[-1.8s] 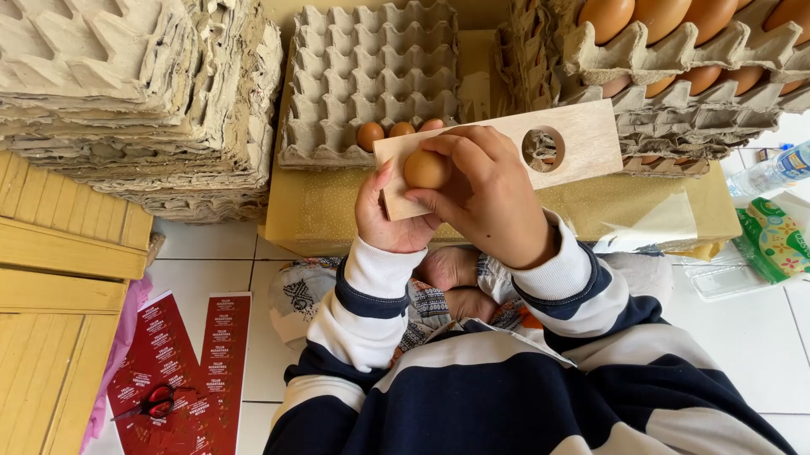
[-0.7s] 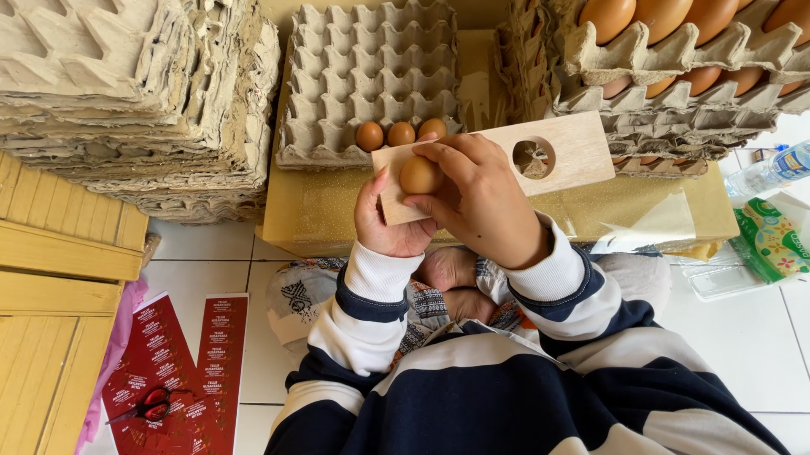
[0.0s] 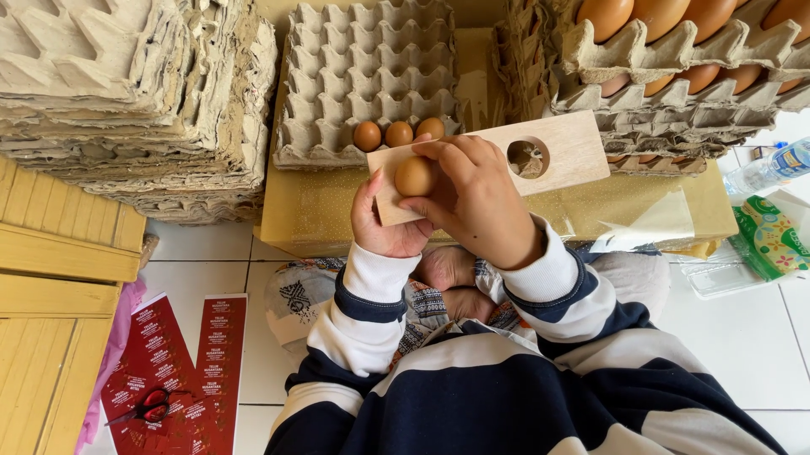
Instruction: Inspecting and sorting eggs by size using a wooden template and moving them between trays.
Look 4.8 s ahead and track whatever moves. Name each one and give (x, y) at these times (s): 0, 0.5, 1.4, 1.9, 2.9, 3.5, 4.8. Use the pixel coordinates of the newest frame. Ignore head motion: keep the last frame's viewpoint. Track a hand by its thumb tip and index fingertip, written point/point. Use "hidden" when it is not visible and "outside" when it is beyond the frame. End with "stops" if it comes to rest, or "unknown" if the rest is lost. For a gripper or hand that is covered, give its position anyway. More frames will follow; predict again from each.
wooden template with three holes: (489, 167) (485, 172) (479, 191) (467, 194) (462, 200) stops
brown egg: (415, 177) (425, 178) (462, 185) (449, 195) (449, 202) stops
left hand: (379, 174)/(418, 147) (373, 183)/(417, 153) (359, 200)/(427, 165) (367, 197)/(435, 162) (363, 198)/(429, 160) (363, 197)/(429, 159) (355, 201)/(420, 159)
right hand: (407, 210)/(418, 148) (408, 204)/(423, 148) (446, 205)/(475, 161) (434, 213)/(456, 169) (433, 225)/(458, 180) (433, 227)/(458, 175) (424, 229)/(453, 182)

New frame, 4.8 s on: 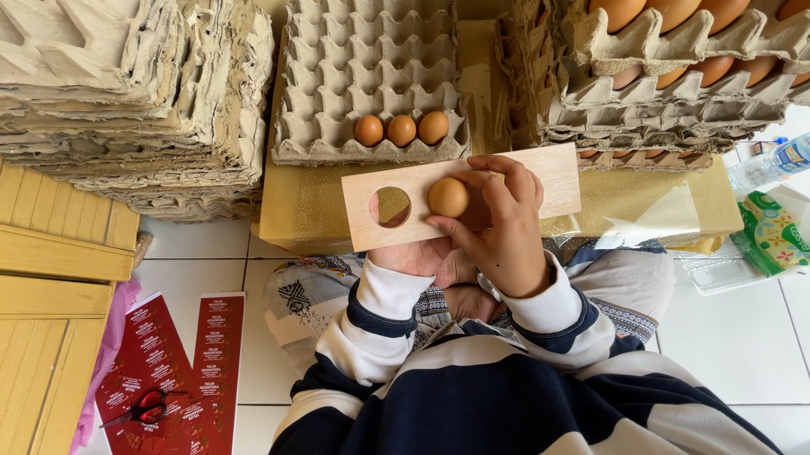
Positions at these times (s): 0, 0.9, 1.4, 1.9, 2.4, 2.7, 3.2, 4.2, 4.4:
wooden template with three holes: (462, 196) (453, 196) (452, 197) (471, 211) (486, 246) (493, 253) (478, 219) (429, 84) (412, 98)
brown egg: (448, 197) (441, 198) (443, 199) (456, 211) (474, 247) (484, 262) (471, 225) (415, 73) (395, 89)
left hand: (356, 197)/(422, 153) (365, 194)/(431, 148) (371, 195)/(437, 146) (382, 207)/(456, 158) (389, 247)/(466, 192) (403, 262)/(480, 207) (394, 227)/(473, 172) (343, 98)/(417, 44) (334, 112)/(403, 59)
right hand: (426, 225)/(456, 176) (418, 217)/(446, 170) (420, 218)/(449, 171) (428, 232)/(462, 186) (441, 268)/(484, 216) (452, 284)/(490, 235) (440, 248)/(482, 198) (381, 103)/(426, 31) (363, 117)/(404, 55)

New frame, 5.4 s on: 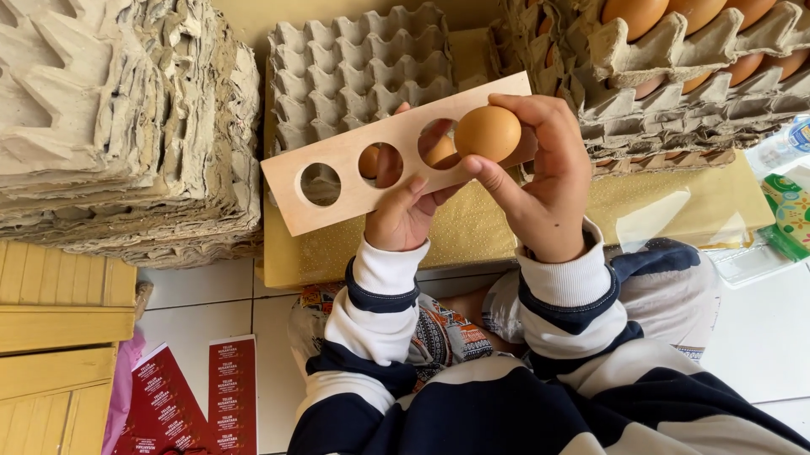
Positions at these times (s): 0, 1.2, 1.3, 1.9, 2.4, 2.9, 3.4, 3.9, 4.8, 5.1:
wooden template with three holes: (400, 153) (397, 163) (397, 163) (398, 164) (399, 160) (423, 156) (404, 168) (417, 169) (419, 164) (418, 163)
brown egg: (487, 134) (443, 154) (442, 154) (442, 154) (444, 153) (472, 157) (452, 166) (464, 165) (445, 166) (443, 166)
left hand: (423, 179)/(407, 110) (393, 173)/(410, 133) (399, 176)/(412, 137) (414, 178)/(417, 138) (414, 174)/(418, 137) (436, 172)/(457, 149) (421, 188)/(434, 160) (433, 187)/(448, 161) (402, 174)/(422, 136) (400, 172)/(421, 136)
right hand: (464, 159)/(497, 103) (436, 175)/(442, 129) (437, 176)/(441, 132) (441, 173)/(433, 132) (444, 173)/(435, 133) (469, 186)/(470, 140) (439, 196)/(446, 150) (451, 201)/(459, 153) (542, 186)/(541, 146) (461, 202)/(462, 175)

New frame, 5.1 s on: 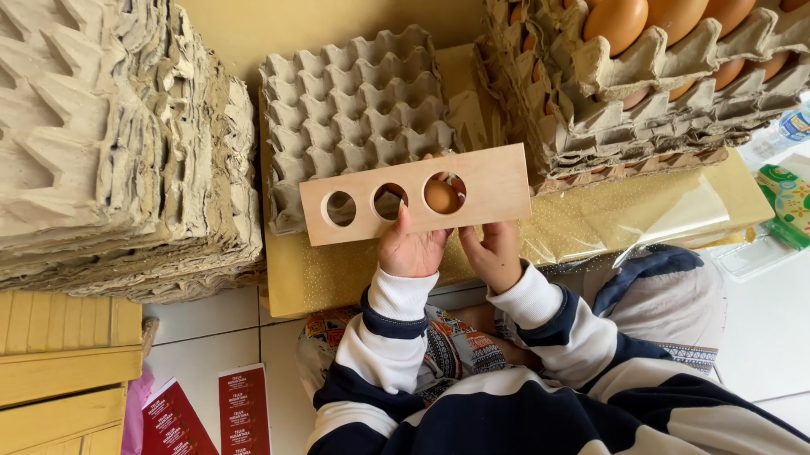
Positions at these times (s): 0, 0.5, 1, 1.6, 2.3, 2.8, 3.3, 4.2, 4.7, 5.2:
wooden template with three holes: (416, 193) (425, 201) (426, 205) (428, 214) (439, 204) stops
brown egg: (442, 195) (449, 195) (532, 205) (734, 33) outside outside outside outside stops
left hand: (400, 204)/(418, 167) (408, 218)/(424, 182) (404, 214)/(427, 178) (435, 227)/(452, 185) (442, 212)/(460, 182) (442, 209)/(457, 176) (436, 210)/(460, 188) (437, 216)/(456, 188) stops
right hand: (462, 226)/(460, 201) (450, 222)/(450, 213) (504, 234)/(512, 195) (690, 107)/(705, 29) outside outside outside outside outside outside

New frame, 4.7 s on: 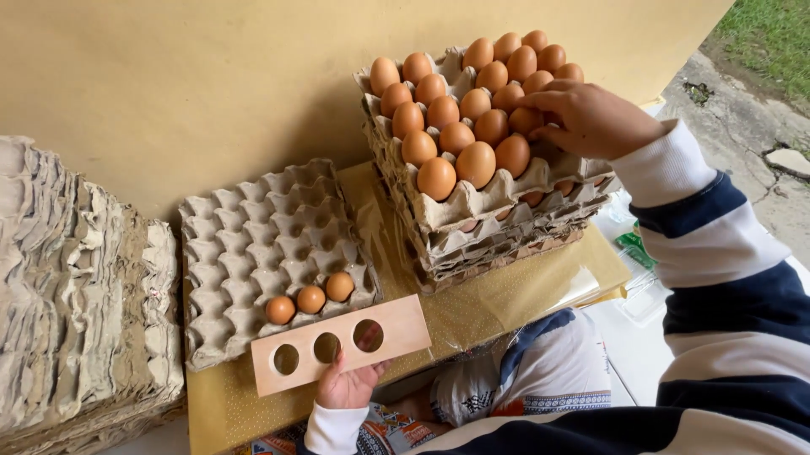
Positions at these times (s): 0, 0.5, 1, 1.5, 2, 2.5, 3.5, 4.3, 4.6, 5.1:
wooden template with three holes: (340, 345) (340, 346) (340, 356) (360, 359) (356, 356) (349, 359) (340, 416) stops
brown egg: (526, 119) (527, 123) (544, 115) (607, 227) (585, 252) (552, 293) (437, 365) (411, 360) (400, 365) (399, 361)
left hand: (344, 355)/(359, 321) (344, 356)/(359, 322) (351, 359)/(370, 333) (370, 392)/(383, 376) (368, 366)/(379, 359) (340, 354)/(387, 348) (399, 393)/(412, 332) (402, 400)/(394, 348) (395, 413)/(375, 328) (394, 409)/(374, 330)
right hand: (545, 133)/(522, 104) (542, 139)/(523, 105) (553, 133)/(557, 95) (539, 207)/(555, 169) (556, 274)/(594, 237) (541, 321)/(573, 283) (441, 435)/(444, 357) (428, 418)/(415, 387) (417, 417)/(409, 405) (415, 413)/(411, 421)

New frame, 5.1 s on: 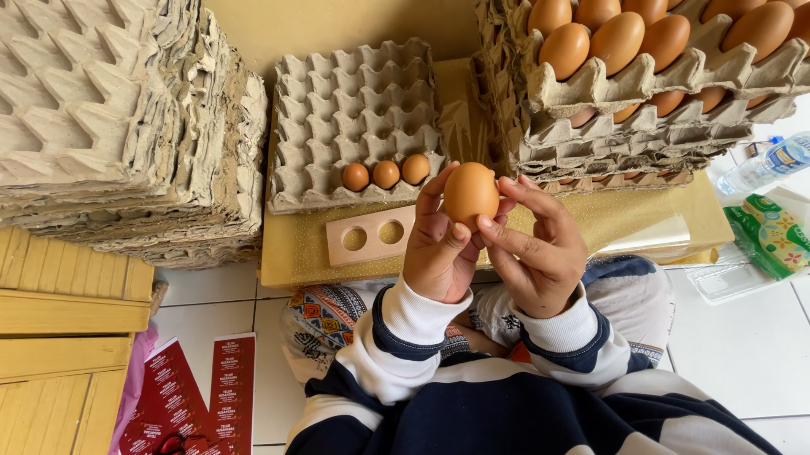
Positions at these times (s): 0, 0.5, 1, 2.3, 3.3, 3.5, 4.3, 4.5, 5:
brown egg: (471, 196) (467, 194) (461, 201) (480, 217) (491, 224) (491, 221) (481, 217) (469, 216) (459, 217)
left hand: (460, 227)/(452, 167) (455, 223)/(447, 167) (464, 234)/(437, 173) (497, 244)/(461, 204) (492, 245)/(472, 196) (469, 241)/(471, 189) (468, 240)/(467, 184) (453, 231)/(456, 182) (436, 229)/(449, 181)
right hand: (481, 230)/(479, 228) (479, 238)/(475, 237) (488, 237)/(480, 229) (471, 250)/(501, 194) (479, 248)/(506, 203) (478, 248)/(508, 205) (470, 242)/(509, 212) (460, 241)/(495, 209) (463, 248)/(487, 216)

